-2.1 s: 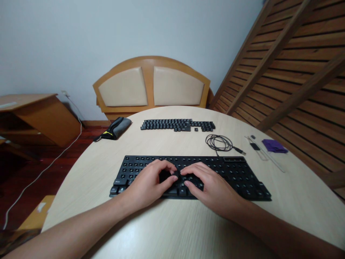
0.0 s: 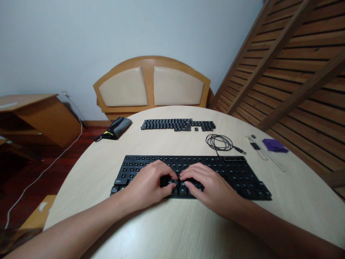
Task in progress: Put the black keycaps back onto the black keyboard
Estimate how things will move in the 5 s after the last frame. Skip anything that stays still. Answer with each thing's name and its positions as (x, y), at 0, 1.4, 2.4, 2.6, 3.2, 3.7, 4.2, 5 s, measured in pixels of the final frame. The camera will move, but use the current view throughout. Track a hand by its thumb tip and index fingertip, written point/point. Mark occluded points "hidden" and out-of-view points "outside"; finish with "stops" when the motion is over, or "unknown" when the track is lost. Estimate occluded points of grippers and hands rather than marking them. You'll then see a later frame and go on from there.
small black keycap: (176, 130) (176, 130) (176, 130) (176, 130) (176, 130) (176, 130) (175, 135) (189, 170)
left hand: (173, 185)/(177, 181) (176, 184)/(177, 186) (174, 184)/(174, 187) (175, 184)/(175, 185) (176, 185)/(177, 181) (176, 184)/(176, 181) (176, 183)/(176, 181) (176, 180)/(176, 178)
right hand: (187, 182)/(181, 182) (183, 191)/(175, 189) (182, 191)/(176, 187) (183, 191)/(177, 187) (186, 165)/(183, 165) (178, 137)/(178, 130) (176, 137)/(176, 135) (189, 171)/(185, 166)

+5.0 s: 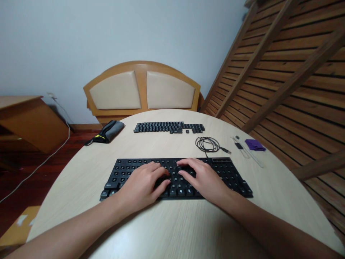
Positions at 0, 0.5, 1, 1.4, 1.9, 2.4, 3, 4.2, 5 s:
small black keycap: (178, 168) (174, 178) (173, 178) (172, 178) (168, 176) (170, 182) (170, 182) (171, 186) (171, 187)
left hand: (167, 180)/(168, 177) (169, 182)/(173, 177) (170, 182)/(173, 179) (168, 181)/(171, 177) (166, 180)/(170, 175) (167, 185)/(174, 182) (167, 184)/(171, 181) (168, 188)/(175, 187) (170, 187)/(174, 186)
right hand: (180, 170)/(176, 166) (175, 182)/(178, 179) (175, 183)/(177, 182) (178, 182)/(177, 179) (183, 199)/(177, 166) (181, 200)/(176, 167) stops

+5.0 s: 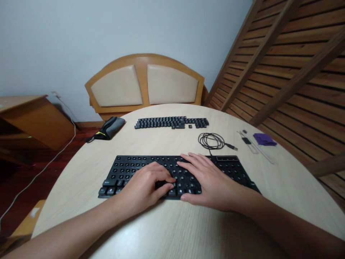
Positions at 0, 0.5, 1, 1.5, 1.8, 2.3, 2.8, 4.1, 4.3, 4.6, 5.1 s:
small black keycap: (174, 127) (174, 127) (174, 127) (174, 127) (174, 127) (174, 127) (173, 129) (177, 176) (177, 178) (177, 180) (176, 181)
left hand: (172, 185)/(176, 184) (171, 186)/(175, 186) (170, 185)/(174, 185) (169, 178)/(175, 169) (171, 180)/(173, 162) (173, 180)/(174, 162) (173, 180)/(174, 162) (173, 185)/(177, 179) (173, 185)/(175, 182) (173, 183)/(176, 181) (171, 182)/(175, 182)
right hand: (182, 199)/(178, 164) (182, 198)/(178, 164) (181, 199)/(177, 164) (182, 199)/(177, 164) (182, 185)/(178, 164) (176, 140)/(176, 132) (174, 133)/(174, 128) (182, 178)/(179, 177) (182, 179)/(178, 177) (181, 182)/(177, 178) (180, 186)/(179, 184)

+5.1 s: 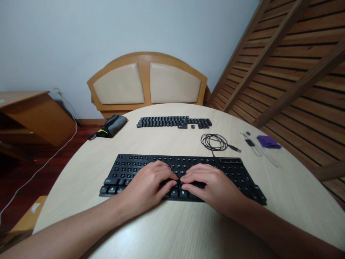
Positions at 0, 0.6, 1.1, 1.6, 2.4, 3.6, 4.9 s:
left hand: (174, 183)/(177, 183) (175, 183)/(178, 182) (175, 185)/(179, 182) (176, 185)/(180, 183) (177, 186)/(182, 185) (179, 194)/(180, 189) (178, 195)/(184, 184)
right hand: (183, 187)/(181, 184) (183, 186)/(181, 187) (185, 186)/(181, 188) (187, 186)/(184, 186) (187, 185)/(184, 188) (186, 185)/(184, 189) (185, 134)/(184, 126)

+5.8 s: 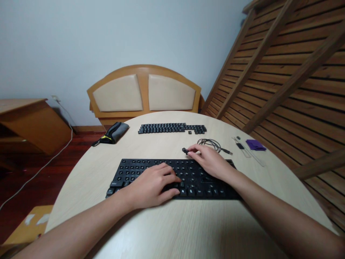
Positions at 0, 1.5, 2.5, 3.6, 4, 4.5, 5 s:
long black Shift keycap: (186, 151) (184, 183) (184, 185) stops
left hand: (178, 190)/(181, 183) (176, 186)/(183, 184) (177, 188)/(184, 189) (178, 189)/(183, 192) stops
right hand: (188, 152)/(186, 152) (190, 189)/(183, 183) (191, 191)/(184, 186) (193, 188)/(187, 191) (193, 188)/(188, 193) (194, 189)/(189, 193) (194, 189)/(190, 196)

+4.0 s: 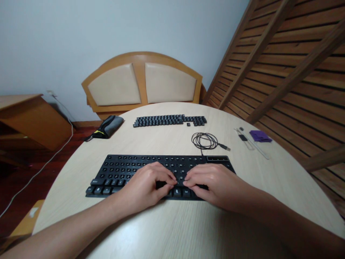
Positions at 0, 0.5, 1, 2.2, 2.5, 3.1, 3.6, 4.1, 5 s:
black keyboard: (169, 176) (169, 176) (169, 176) (169, 176) (169, 176) (169, 176) (167, 177) (154, 180) (148, 181)
long black Shift keycap: (180, 184) (180, 184) (180, 184) (180, 184) (180, 184) (180, 185) (167, 186) stops
left hand: (172, 185)/(178, 189) (174, 186)/(178, 190) (173, 186)/(179, 189) (170, 186)/(177, 188) (169, 187)/(177, 189) (177, 197)/(176, 192) (180, 206)/(182, 166) (170, 203)/(173, 166) (179, 205)/(183, 168)
right hand: (190, 184)/(184, 189) (190, 185)/(185, 189) (191, 185)/(186, 192) (193, 185)/(185, 190) (191, 186)/(188, 191) (189, 185)/(188, 189) (200, 185)/(191, 155) (199, 170)/(194, 151) (191, 126)/(188, 126)

